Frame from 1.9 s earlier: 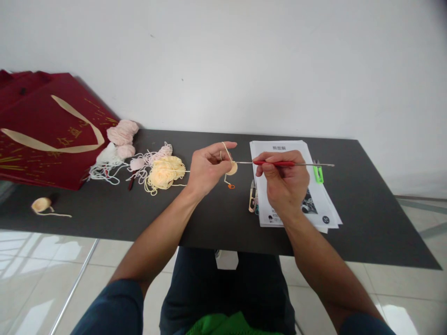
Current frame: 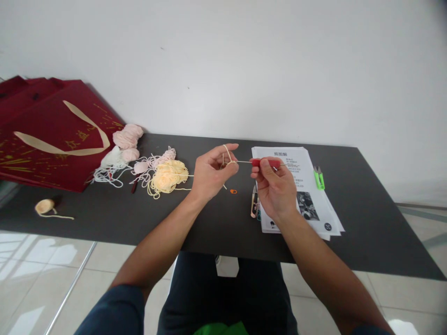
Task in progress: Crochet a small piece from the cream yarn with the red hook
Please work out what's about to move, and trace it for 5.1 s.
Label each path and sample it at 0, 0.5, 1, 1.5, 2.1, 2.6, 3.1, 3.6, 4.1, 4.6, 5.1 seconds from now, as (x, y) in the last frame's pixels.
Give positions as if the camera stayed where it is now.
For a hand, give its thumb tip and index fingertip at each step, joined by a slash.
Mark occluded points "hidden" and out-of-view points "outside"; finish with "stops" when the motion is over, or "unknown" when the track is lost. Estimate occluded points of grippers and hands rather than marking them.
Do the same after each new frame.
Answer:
red crochet hook: (265, 163) (266, 163) (266, 162) (268, 165) (268, 170) (268, 167) (259, 166) stops
small cream crochet piece: (233, 166) (233, 166) (232, 167) (230, 169) (227, 177) (228, 175) (237, 170) stops
left hand: (240, 165)/(238, 147) (239, 164)/(235, 147) (238, 165)/(233, 140) (234, 170)/(239, 148) (227, 178)/(243, 165) (233, 178)/(240, 166) (246, 170)/(245, 161) (246, 173)/(244, 149) (245, 168)/(244, 154) (245, 169)/(243, 153) (244, 165)/(239, 147)
right hand: (263, 158)/(262, 161) (263, 158)/(262, 161) (263, 160)/(264, 161) (264, 165)/(268, 164) (261, 172)/(267, 170) (265, 165)/(268, 165) (257, 163)/(258, 164) (253, 163)/(254, 165) stops

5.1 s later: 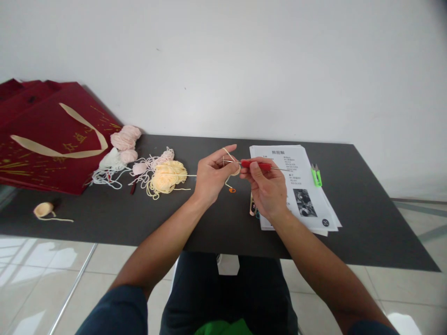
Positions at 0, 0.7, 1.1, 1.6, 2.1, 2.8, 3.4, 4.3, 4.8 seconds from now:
red crochet hook: (256, 165) (256, 170) (264, 163) (271, 162) (271, 166) (259, 162) (257, 163) (260, 164) (270, 167)
small cream crochet piece: (236, 169) (231, 165) (234, 167) (230, 167) (225, 172) (235, 166) (237, 169) (232, 166) (228, 165)
left hand: (241, 164)/(236, 146) (236, 160)/(233, 144) (240, 166)/(237, 146) (236, 166)/(235, 145) (228, 170)/(237, 154) (242, 166)/(240, 160) (243, 167)/(240, 152) (238, 167)/(237, 149) (232, 163)/(231, 147)
right hand: (252, 162)/(251, 161) (246, 170)/(247, 163) (258, 163)/(262, 160) (264, 162)/(269, 160) (263, 167)/(269, 164) (258, 160)/(257, 160) (254, 161)/(255, 161) (256, 162)/(258, 161) (260, 165)/(265, 165)

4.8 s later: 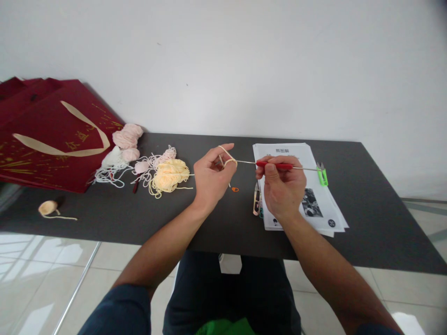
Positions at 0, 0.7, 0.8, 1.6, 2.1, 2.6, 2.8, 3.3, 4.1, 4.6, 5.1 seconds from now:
red crochet hook: (275, 166) (255, 184) (252, 185) (268, 166) (276, 171) (283, 164) (276, 159) (266, 160) (261, 171) (265, 165) (275, 164)
left hand: (235, 162)/(234, 145) (228, 161)/(230, 150) (230, 159)/(229, 149) (240, 163)/(237, 142) (236, 166)/(239, 146) (240, 168)/(243, 153) (245, 166)/(244, 156) (243, 163)/(241, 153) (240, 156)/(234, 143) (240, 159)/(237, 143) (239, 164)/(238, 143)
right hand: (265, 164)/(270, 163) (248, 184)/(245, 177) (247, 185)/(242, 177) (259, 166)/(263, 162) (263, 170)/(268, 170) (272, 163)/(280, 162) (271, 157)/(274, 158) (262, 158)/(263, 158) (253, 169)/(252, 161) (258, 164)/(259, 159) (265, 163)/(270, 161)

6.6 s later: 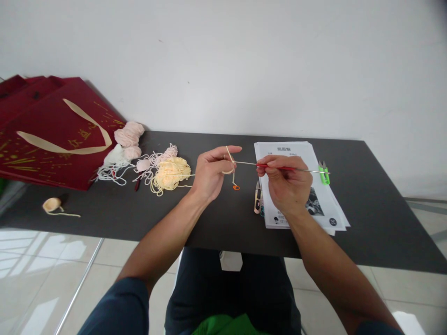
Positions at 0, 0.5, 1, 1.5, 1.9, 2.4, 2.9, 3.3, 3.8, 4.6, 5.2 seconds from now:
red crochet hook: (277, 167) (278, 162) (265, 158) (263, 160) (259, 164) (248, 153) (244, 138) (229, 139) (228, 138) (241, 152) (246, 159)
small cream crochet piece: (230, 168) (232, 169) (241, 164) (242, 167) (243, 175) (240, 173) (238, 163) (235, 165) (235, 162) (228, 170) (233, 169)
orange stitch marker: (236, 187) (236, 187) (236, 187) (236, 187) (236, 187) (236, 187) (241, 175) (246, 165) (247, 149) (242, 159) (244, 156)
left hand: (235, 166)/(240, 149) (236, 167)/(242, 159) (249, 163)/(246, 156) (250, 167)/(248, 151) (250, 179)/(254, 164) (248, 180)/(246, 172) (245, 170)/(240, 160) (239, 166)/(233, 157) (240, 163)/(232, 157) (234, 172)/(229, 165) (239, 169)/(239, 160)
right hand: (265, 167)/(272, 166) (272, 162)/(276, 160) (262, 157)/(263, 157) (261, 157)/(259, 157) (260, 156)/(256, 166) (258, 145)/(250, 161) (236, 190)/(235, 191) (245, 168)/(247, 170) (246, 155)/(252, 152) (245, 164)/(238, 154) (247, 158)/(252, 156)

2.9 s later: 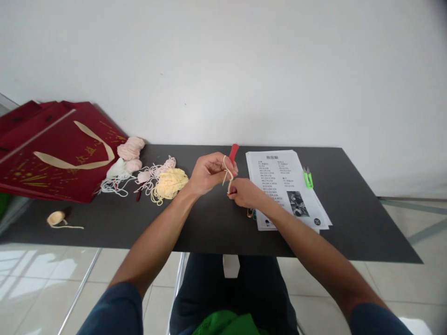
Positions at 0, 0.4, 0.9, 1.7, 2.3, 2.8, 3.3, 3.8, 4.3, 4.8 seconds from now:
red crochet hook: (233, 153) (221, 153) (220, 152) (231, 164) (236, 170) (239, 167) (225, 155) (222, 155) (221, 155) (225, 157)
small cream crochet piece: (229, 173) (227, 174) (226, 172) (221, 179) (226, 178) (229, 182) (228, 173) stops
orange stitch marker: (234, 183) (237, 174) (234, 163) (231, 171) (232, 168) (234, 170) (233, 171) (232, 173) stops
left hand: (235, 179)/(231, 171) (230, 176)/(225, 168) (230, 173)/(225, 168) (226, 181)/(222, 175) (230, 179)/(230, 170) (234, 187)/(234, 178) (232, 177)/(227, 167) (233, 177)/(225, 168) (232, 175)/(226, 168) (235, 178)/(229, 171)
right hand: (231, 196)/(230, 197) (237, 176)/(239, 178) (235, 166)/(240, 164) (235, 173)/(230, 165) (236, 169)/(241, 167) (236, 170)/(239, 163) (233, 171)/(237, 171) (231, 177)/(233, 175) (230, 176)/(231, 175) (229, 177)/(234, 176)

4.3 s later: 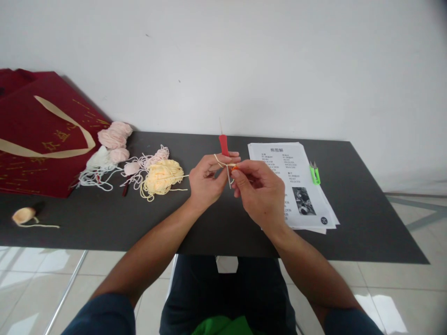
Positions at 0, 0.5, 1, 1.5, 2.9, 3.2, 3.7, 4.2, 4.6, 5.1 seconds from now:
red crochet hook: (223, 145) (228, 148) (230, 151) stops
left hand: (236, 170)/(229, 161) (240, 173)/(232, 164) (241, 176)/(234, 166) (240, 175)/(235, 167) (238, 175)/(235, 169) (237, 175)/(235, 169) (238, 176)/(232, 166) (237, 174)/(236, 165) stops

